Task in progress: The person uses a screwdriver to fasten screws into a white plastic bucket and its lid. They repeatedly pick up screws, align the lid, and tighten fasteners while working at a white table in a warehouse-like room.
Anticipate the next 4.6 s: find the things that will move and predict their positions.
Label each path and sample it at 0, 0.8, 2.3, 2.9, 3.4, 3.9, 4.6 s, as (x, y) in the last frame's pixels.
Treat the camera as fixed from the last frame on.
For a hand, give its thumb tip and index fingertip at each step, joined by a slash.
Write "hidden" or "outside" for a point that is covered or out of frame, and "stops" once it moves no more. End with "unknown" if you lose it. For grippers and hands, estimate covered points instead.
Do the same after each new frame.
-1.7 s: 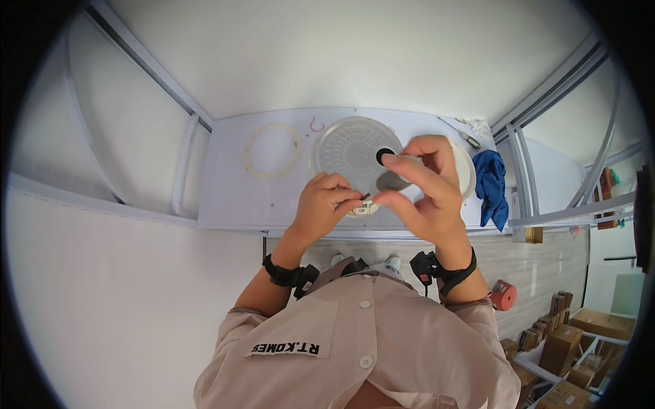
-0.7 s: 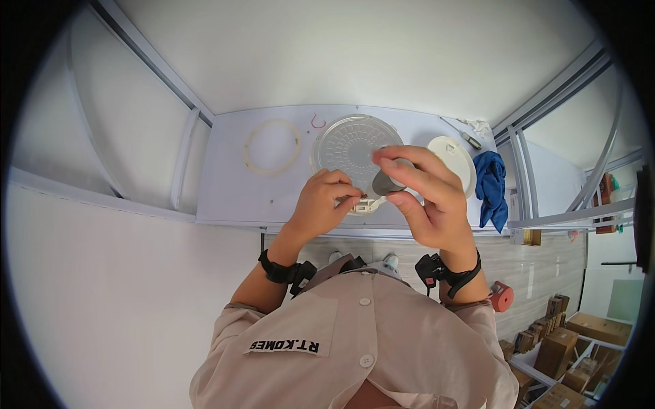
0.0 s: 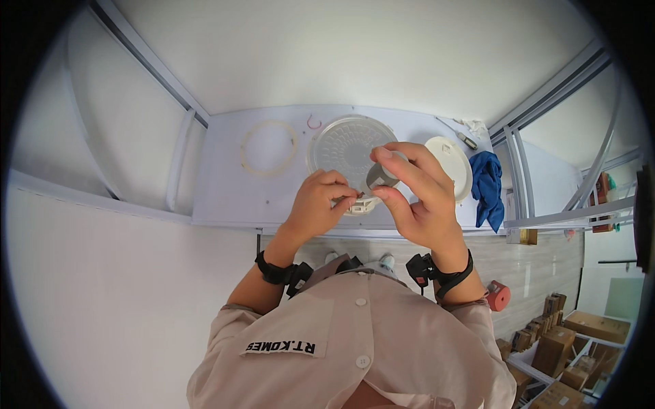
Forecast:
grey-handled screwdriver: (380, 177) (435, 174) (405, 199) (492, 203) (519, 231) (524, 227) (516, 203)
white plastic bucket with silver lid: (353, 162) (361, 163) stops
left hand: (354, 201)/(354, 196) (339, 207)/(346, 194) (344, 198)/(346, 183) (436, 211)/(440, 204) (439, 188)/(438, 184) (435, 185)/(433, 184) (446, 199)/(448, 194)
right hand: (376, 186)/(373, 154) (450, 179)/(476, 138) (386, 202)/(390, 184) (474, 198)/(486, 179) (519, 230)/(521, 216) (523, 228)/(523, 214) (546, 197)/(536, 183)

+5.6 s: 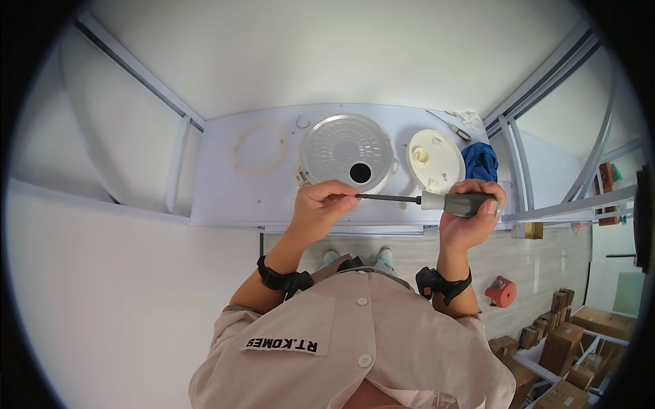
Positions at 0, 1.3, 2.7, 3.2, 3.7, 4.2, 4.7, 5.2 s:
grey-handled screwdriver: (438, 201) (415, 163) (415, 162) (417, 158) (413, 160) (390, 164) (386, 171) (379, 171)
small metal screw: (356, 195) (334, 180) (345, 181) (349, 186) (348, 195) (338, 187) hidden hidden
left hand: (353, 201)/(355, 193) (333, 189)/(330, 178) (345, 187)/(344, 178) (347, 191)/(349, 183) (346, 200)/(349, 191) (339, 193)/(339, 182) (346, 198)/(342, 194) (343, 199)/(340, 194)
right hand: (490, 202)/(484, 183) (459, 162)/(468, 132) (448, 167)/(464, 132) (451, 159)/(454, 114) (450, 154)/(441, 111) (408, 177)/(409, 126) (402, 179)/(402, 137) (392, 180)/(391, 140)

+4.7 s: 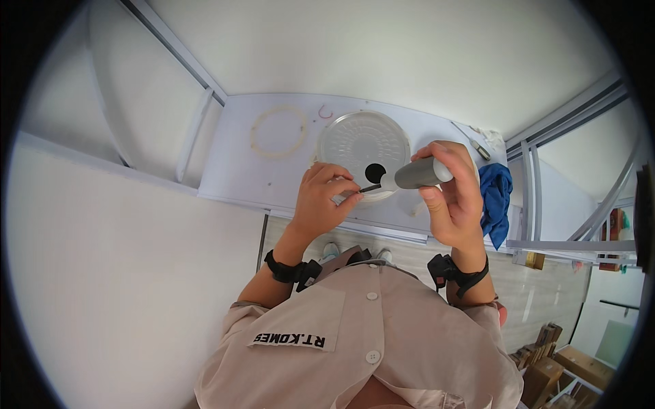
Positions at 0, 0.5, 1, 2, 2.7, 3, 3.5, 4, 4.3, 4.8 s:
grey-handled screwdriver: (403, 178) (395, 176) (386, 169) (373, 166) (373, 162) (374, 170) (373, 166) (368, 174) (367, 172) (364, 177)
right hand: (417, 190)/(424, 147) (407, 188)/(413, 147) (383, 182)/(389, 133) (363, 180)/(372, 130) (369, 180)/(370, 131) (366, 181)/(375, 134) (368, 176)/(376, 129) (361, 194)/(368, 146) (354, 189)/(364, 141) (354, 196)/(363, 149)

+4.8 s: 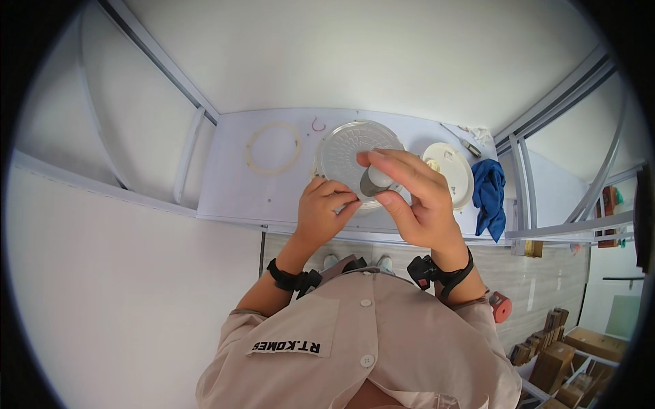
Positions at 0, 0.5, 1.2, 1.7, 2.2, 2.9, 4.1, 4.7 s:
grey-handled screwdriver: (372, 183) (375, 177) (375, 174) (382, 168) (411, 168) (394, 190) (428, 205) (504, 227)
left hand: (356, 203)/(355, 198) (356, 203)/(356, 198) (358, 203)/(355, 197) (359, 204)/(356, 197) (358, 205)/(357, 197) (333, 199)/(337, 192) (360, 193)/(366, 187) (447, 202)/(450, 197)
right hand: (364, 202)/(370, 156) (370, 188)/(373, 145) (367, 184)/(374, 147) (376, 184)/(380, 138) (410, 174)/(442, 125) (387, 195)/(382, 175) (410, 200)/(417, 191) (492, 219)/(497, 215)

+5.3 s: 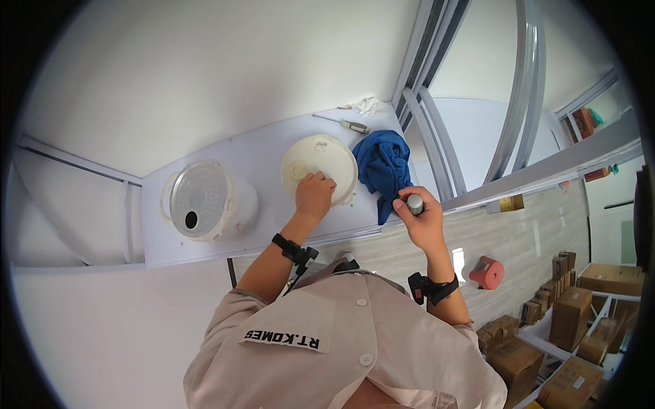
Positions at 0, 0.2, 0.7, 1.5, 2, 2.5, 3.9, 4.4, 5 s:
grey-handled screwdriver: (413, 203) (414, 203) (404, 196) (322, 189) (261, 206) (238, 224) (166, 233) (160, 237) (158, 228)
small metal screw: hidden hidden (334, 198) (264, 219) (216, 224) (204, 232) hidden hidden hidden
left hand: (332, 189)/(332, 187) (335, 186)/(334, 185) (330, 202)/(330, 195) (259, 228)/(262, 220) (215, 231)/(213, 222) (201, 235)/(203, 227) (208, 233)/(205, 226) stops
right hand: (395, 202)/(399, 195) (395, 201)/(400, 193) (423, 168)/(417, 162) (357, 160)/(351, 156) (294, 194)/(291, 174) (263, 228)/(269, 185) (169, 238)/(158, 215) (163, 242)/(146, 223) (163, 235)/(144, 213)

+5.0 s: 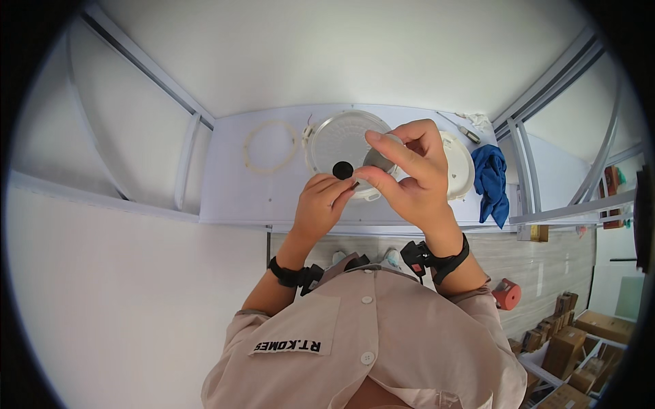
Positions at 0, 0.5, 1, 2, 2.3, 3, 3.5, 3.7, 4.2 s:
grey-handled screwdriver: (377, 160) (375, 167) (369, 166) (360, 174) (365, 167) stops
right hand: (369, 171)/(365, 132) (370, 173)/(365, 140) (362, 175)/(360, 134) (350, 190)/(349, 147) (355, 184)/(355, 146) (357, 178)/(353, 140) (362, 172)/(356, 144) (358, 174)/(357, 143) (357, 178)/(360, 137)

